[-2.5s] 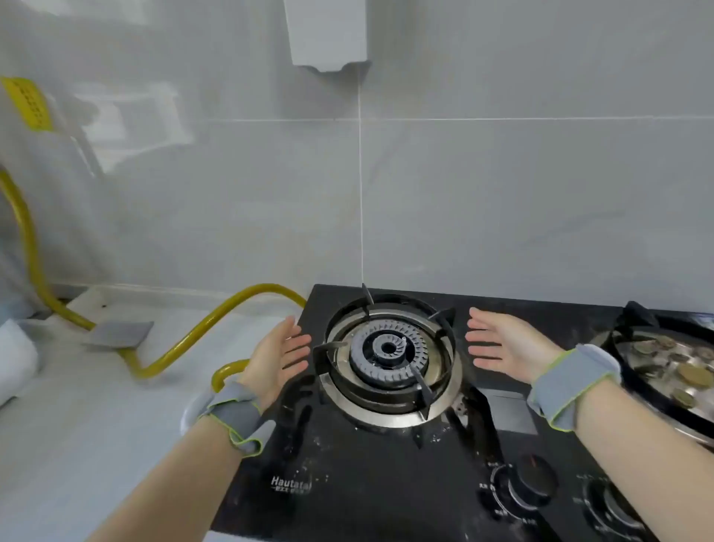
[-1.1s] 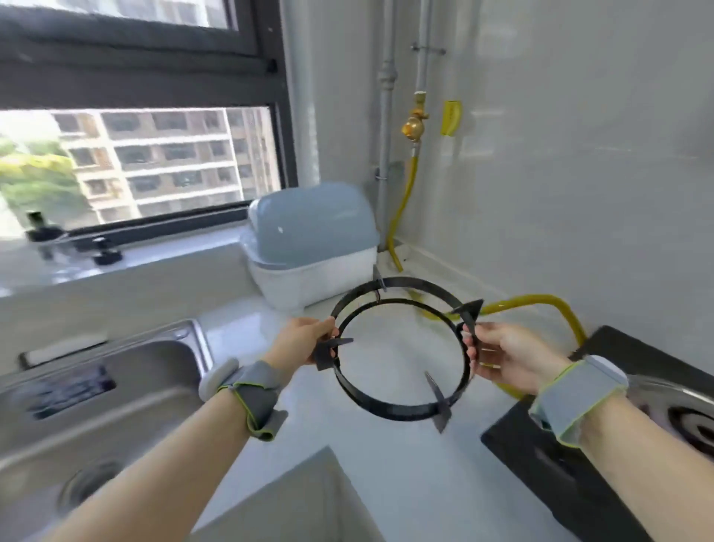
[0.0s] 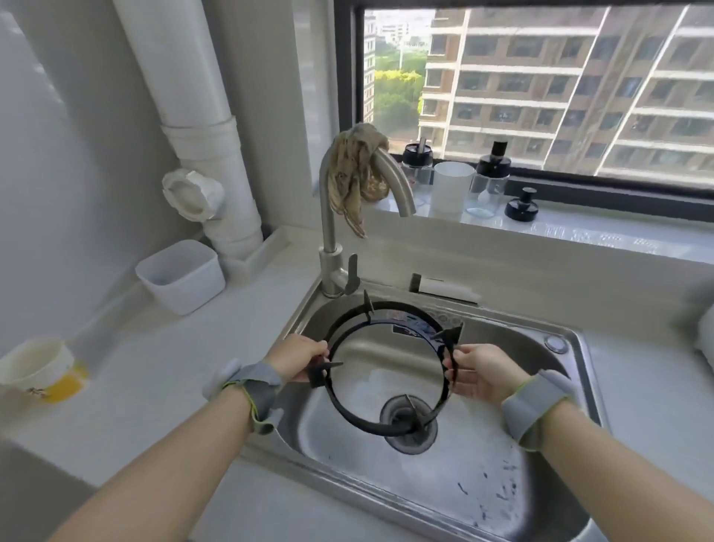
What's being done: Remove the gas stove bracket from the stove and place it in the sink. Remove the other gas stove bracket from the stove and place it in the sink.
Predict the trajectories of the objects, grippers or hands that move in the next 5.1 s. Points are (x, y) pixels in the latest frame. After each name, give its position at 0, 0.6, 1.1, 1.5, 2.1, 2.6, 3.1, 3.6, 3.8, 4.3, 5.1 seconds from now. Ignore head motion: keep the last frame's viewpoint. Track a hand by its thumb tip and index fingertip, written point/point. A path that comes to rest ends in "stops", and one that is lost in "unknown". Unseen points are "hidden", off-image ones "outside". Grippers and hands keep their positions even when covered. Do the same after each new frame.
black ring stove bracket with thin prongs: (388, 368) (370, 409) (372, 415) (374, 409) stops
left hand: (325, 343)/(329, 356) (326, 367)/(326, 397) (327, 374)/(315, 402) (377, 351)/(385, 360) unknown
right hand: (455, 357)/(444, 353) (417, 398)/(416, 406) (416, 410)/(413, 416) (481, 410)/(472, 408) unknown

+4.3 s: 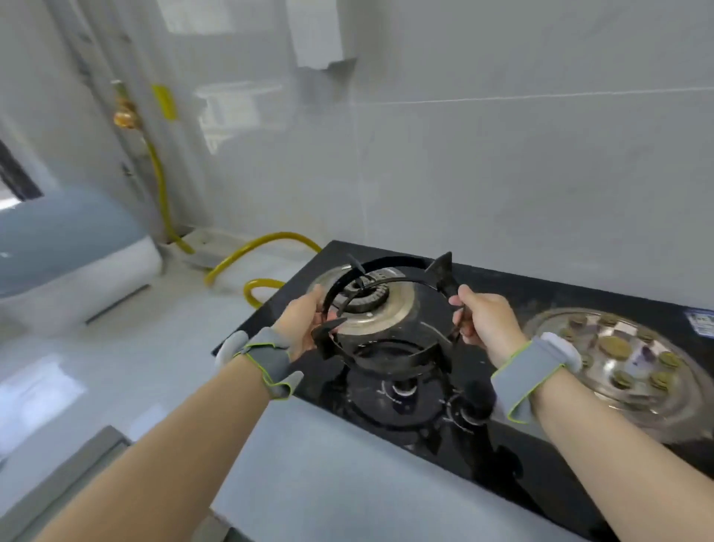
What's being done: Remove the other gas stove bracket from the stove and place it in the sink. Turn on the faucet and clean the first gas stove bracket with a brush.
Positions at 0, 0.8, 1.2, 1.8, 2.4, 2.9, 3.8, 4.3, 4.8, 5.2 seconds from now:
black ring stove bracket with wide prongs: (390, 316) outside outside outside outside stops
left hand: (316, 284)/(331, 309) outside outside outside outside outside outside outside outside outside
right hand: (460, 286)/(450, 304) outside outside (6, 357)/outside outside/(6, 333) outside outside outside outside outside

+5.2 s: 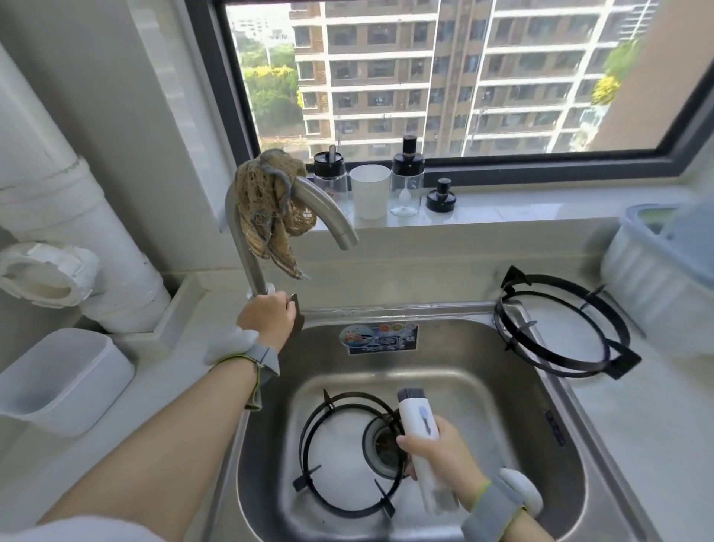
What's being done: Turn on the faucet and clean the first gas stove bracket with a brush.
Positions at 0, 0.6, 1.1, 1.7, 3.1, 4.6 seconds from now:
black ring stove bracket with thin prongs: (353, 454) (353, 454) (353, 454) (356, 453) (372, 433) (378, 429)
white brush with dark bristles: (424, 441) (420, 446) (411, 459) (383, 454) (366, 404) (364, 408)
left hand: (288, 295)/(281, 300) (293, 298)/(287, 306) (304, 362)/(297, 366) (304, 443)/(301, 449) (326, 441)/(318, 405) (339, 412)/(329, 405)
right hand: (397, 446)/(409, 436) (394, 450)/(407, 439) (392, 448)/(396, 455) (371, 444)/(376, 451) (364, 413)/(365, 398) (363, 417)/(367, 408)

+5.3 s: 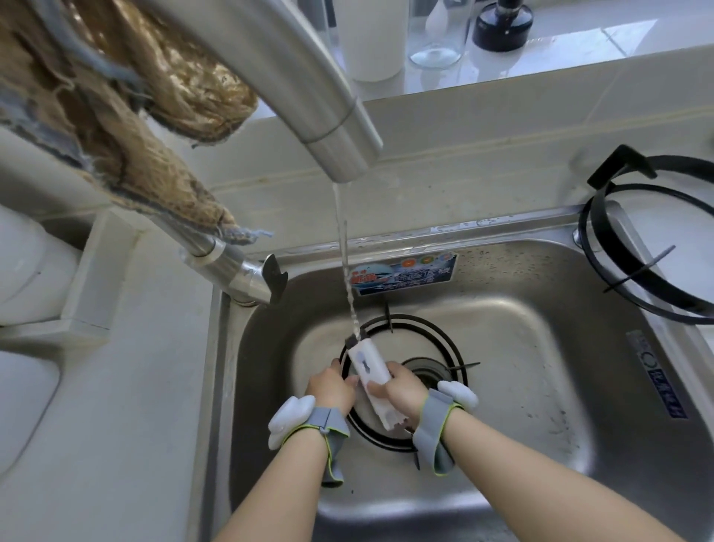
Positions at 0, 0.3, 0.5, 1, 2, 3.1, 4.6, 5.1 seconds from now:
white brush with dark bristles: (375, 379) (374, 372) (374, 368) (396, 358) (372, 379) (374, 384) (372, 375) (381, 352)
left hand: (351, 372)/(339, 365) (351, 371)/(339, 361) (352, 370)/(339, 363) (351, 372)/(338, 367) (353, 373)/(338, 370) (329, 374)/(332, 370) (333, 384)/(343, 373) (334, 386)/(340, 381)
right hand: (369, 378)/(376, 372) (369, 374)/(373, 365) (368, 370)/(373, 362) (389, 359)/(393, 355) (378, 391)/(371, 369) (372, 380)/(384, 363) (387, 394)/(393, 366) (383, 377)/(403, 351)

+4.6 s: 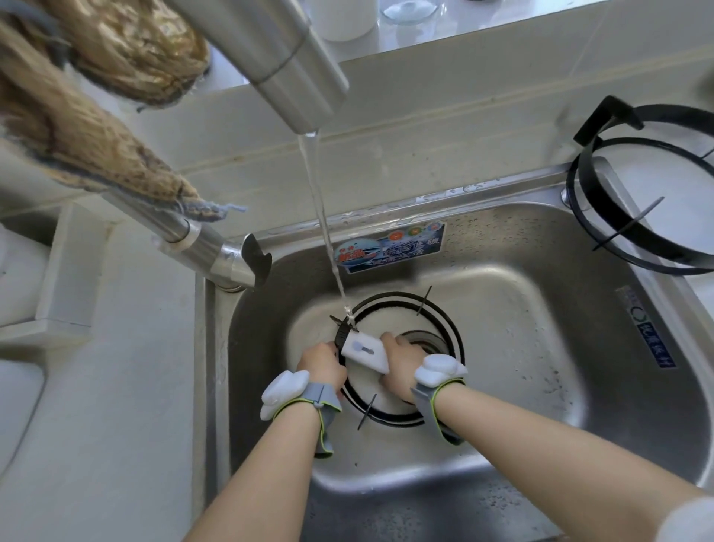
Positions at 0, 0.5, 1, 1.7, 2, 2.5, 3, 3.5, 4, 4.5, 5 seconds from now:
white brush with dark bristles: (367, 352) (374, 328) (374, 330) (379, 318) (380, 322) (370, 332) (385, 321) (375, 333) (373, 330) (363, 346) (378, 323)
left hand: (329, 363)/(338, 352) (330, 366)/(335, 360) (330, 364)/(333, 363) (330, 366)/(333, 363) (331, 365)/(335, 363) (331, 366)/(335, 363) (331, 370)/(335, 365) (336, 350)/(315, 335) (349, 348)/(329, 367) (345, 351)/(329, 360) (346, 352)/(326, 359)
right hand: (383, 369)/(387, 342) (378, 353)/(396, 326) (376, 357)/(391, 332) (378, 343)/(397, 323) (377, 348)/(397, 328) (368, 361)/(389, 337) (372, 342)/(397, 332) (370, 360)/(386, 332) (365, 354)/(382, 333) (365, 372)/(376, 347) (373, 347)/(390, 332)

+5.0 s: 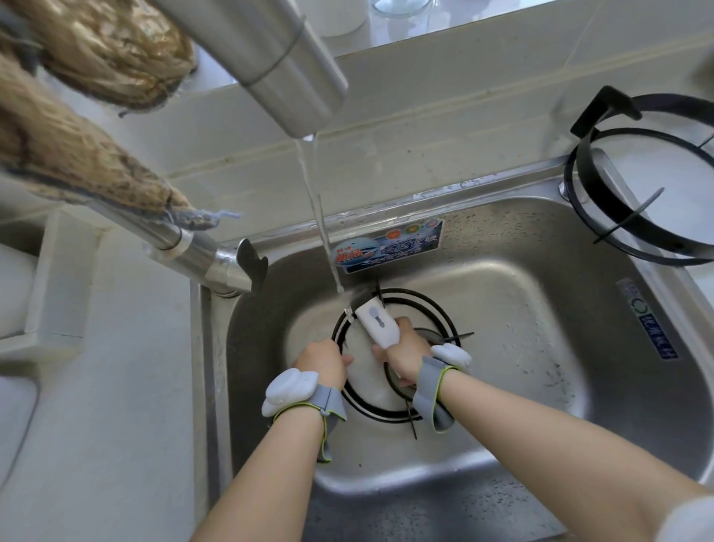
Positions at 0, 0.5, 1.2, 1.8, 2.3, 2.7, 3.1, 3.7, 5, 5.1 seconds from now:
white brush with dark bristles: (378, 323) (363, 343) (369, 331) (364, 334) (380, 334) (371, 349) (377, 337) (379, 334) (378, 328) (370, 343)
left hand: (346, 353)/(326, 361) (346, 351)/(326, 360) (330, 363)/(318, 351) (328, 374)/(317, 351) (342, 392)/(332, 374) (337, 357)/(332, 361) (335, 369)/(332, 370) (334, 371)/(331, 372) (343, 329)/(319, 337) (355, 333)/(332, 336)
right hand: (374, 348)/(390, 331) (364, 369)/(373, 344) (372, 357)/(388, 339) (369, 360)/(383, 338) (379, 361)/(392, 340) (379, 376)/(387, 348) (377, 362)/(390, 340) (380, 359)/(392, 337) (379, 354)/(393, 331) (373, 369)/(382, 344)

